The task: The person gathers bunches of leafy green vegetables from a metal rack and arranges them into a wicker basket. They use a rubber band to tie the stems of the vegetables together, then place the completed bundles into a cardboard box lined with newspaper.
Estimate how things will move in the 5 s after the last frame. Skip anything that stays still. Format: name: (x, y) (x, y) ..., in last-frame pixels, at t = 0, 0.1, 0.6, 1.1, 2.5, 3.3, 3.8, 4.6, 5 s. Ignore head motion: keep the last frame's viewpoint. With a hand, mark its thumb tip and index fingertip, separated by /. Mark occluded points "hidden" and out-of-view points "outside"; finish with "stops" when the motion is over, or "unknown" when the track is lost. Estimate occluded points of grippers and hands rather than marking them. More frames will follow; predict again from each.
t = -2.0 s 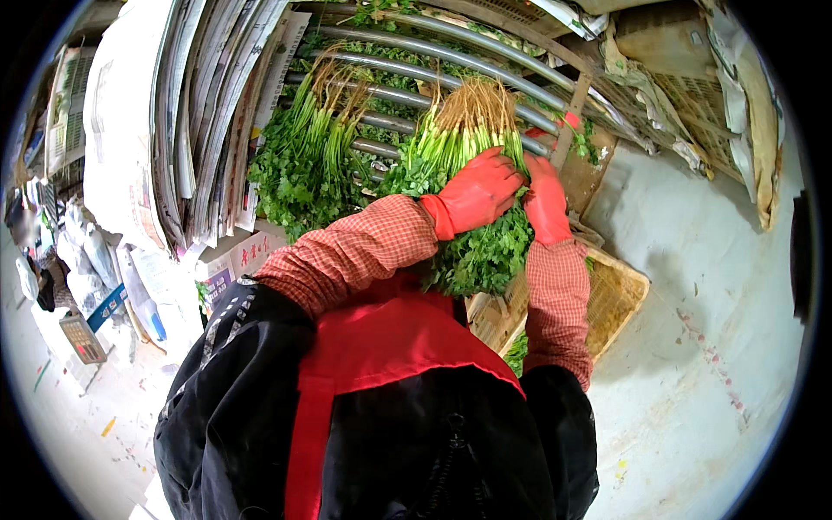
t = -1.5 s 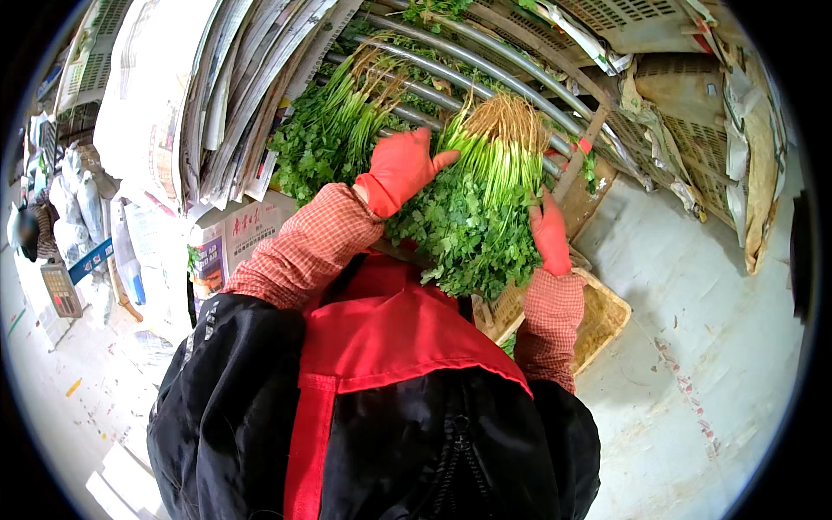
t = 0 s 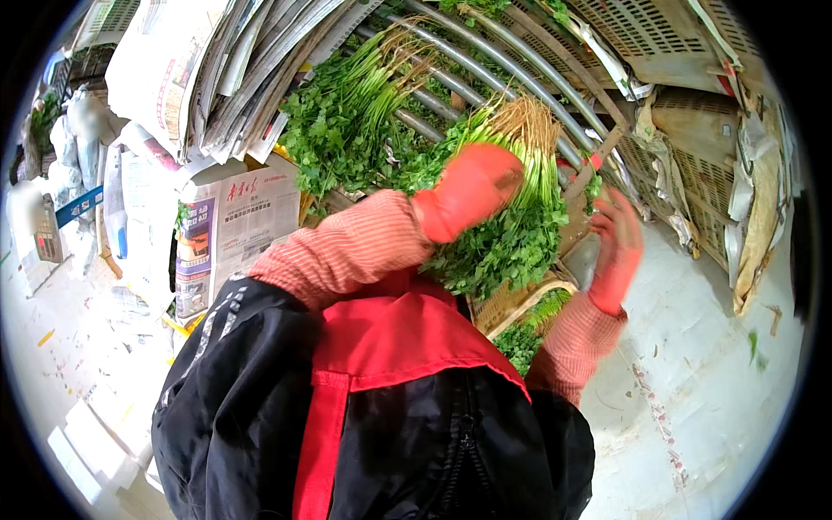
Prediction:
large bunch of leafy greens with roots: (504, 205) (504, 205) (494, 188) (497, 181) (492, 192) (489, 192) (504, 196) (498, 206) (514, 213)
left hand: (518, 180)/(517, 168) (475, 145)/(464, 139) (480, 140)/(472, 135) (515, 202)/(528, 193) (464, 134)/(465, 118) (468, 146)/(465, 140) (498, 168)/(456, 155) (492, 189)/(456, 176) (517, 193)/(483, 183)
right hand: (626, 219)/(619, 194) (563, 180)/(558, 162) (481, 176)/(483, 158) (543, 181)/(551, 168) (528, 144)/(528, 130) (488, 154)/(485, 141) (554, 189)/(550, 183) (522, 182)/(543, 170) (534, 185)/(546, 165)

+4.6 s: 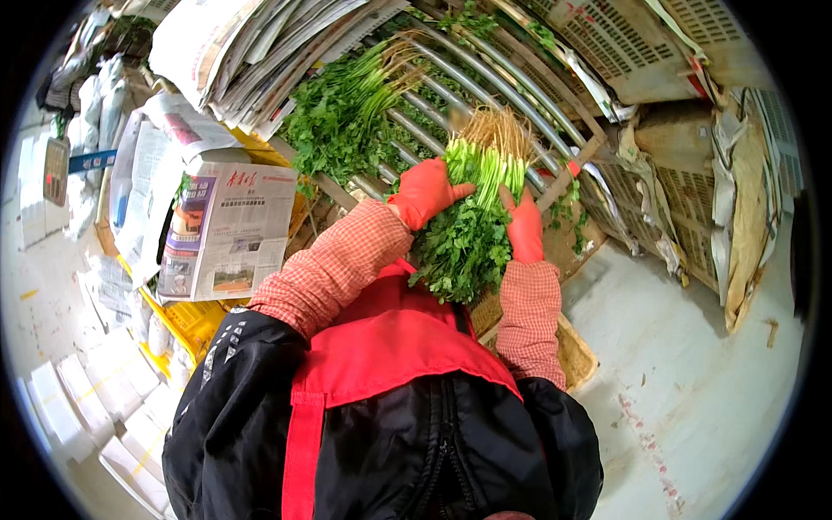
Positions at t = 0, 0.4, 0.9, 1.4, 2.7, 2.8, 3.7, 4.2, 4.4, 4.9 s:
large bunch of leafy greens with roots: (476, 204) (493, 214) (393, 219) (130, 197) (149, 216) (150, 213) (151, 224) (158, 220) (160, 220) (136, 223)
left hand: (472, 189)/(441, 177) (495, 194)/(465, 187) (413, 215)/(392, 179) (134, 196)/(138, 183) (124, 237)/(120, 240) (127, 233)/(122, 236) (135, 205)/(137, 195) (150, 208)/(151, 198) (159, 213)/(155, 201) (143, 209)/(138, 197)
right hand: (502, 187)/(524, 183) (514, 193)/(528, 179) (443, 199)/(448, 185) (133, 182)/(123, 162) (149, 198)/(155, 183) (148, 197)/(151, 183) (149, 226)/(144, 223) (153, 235)/(153, 231) (158, 253)/(161, 251) (208, 210)/(213, 204)

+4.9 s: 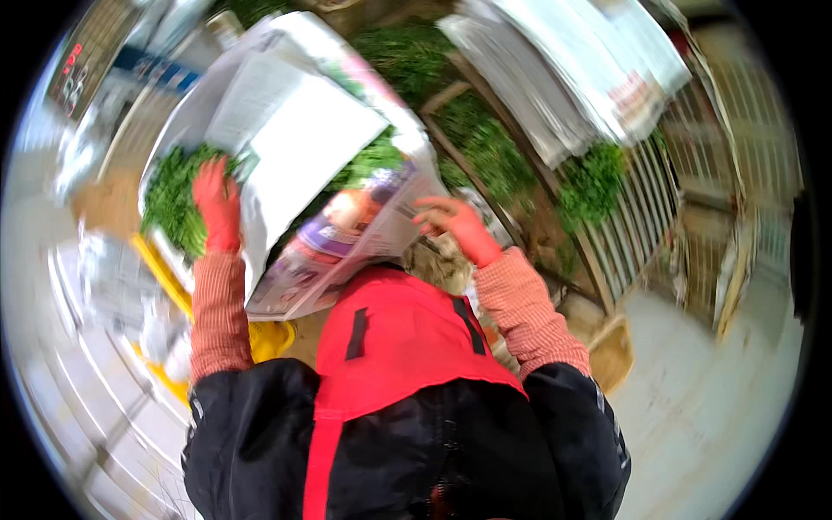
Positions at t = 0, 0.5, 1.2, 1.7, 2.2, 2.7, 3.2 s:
small bunch of leafy greens with roots: (593, 182) (593, 182) (593, 167) (572, 158) (633, 195) (661, 225) (660, 218)
left hand: (233, 180)/(231, 158) (505, 295)/(524, 284) (599, 176)/(600, 152) (595, 172)/(583, 129) (644, 196)/(641, 188) (673, 227)/(668, 218) (676, 217)/(673, 212)
right hand: (429, 212)/(419, 204) (531, 342)/(535, 332) (552, 351)/(552, 343) (578, 186)/(574, 179) (660, 224)/(657, 212) (694, 230)/(685, 217) (687, 213)/(677, 205)

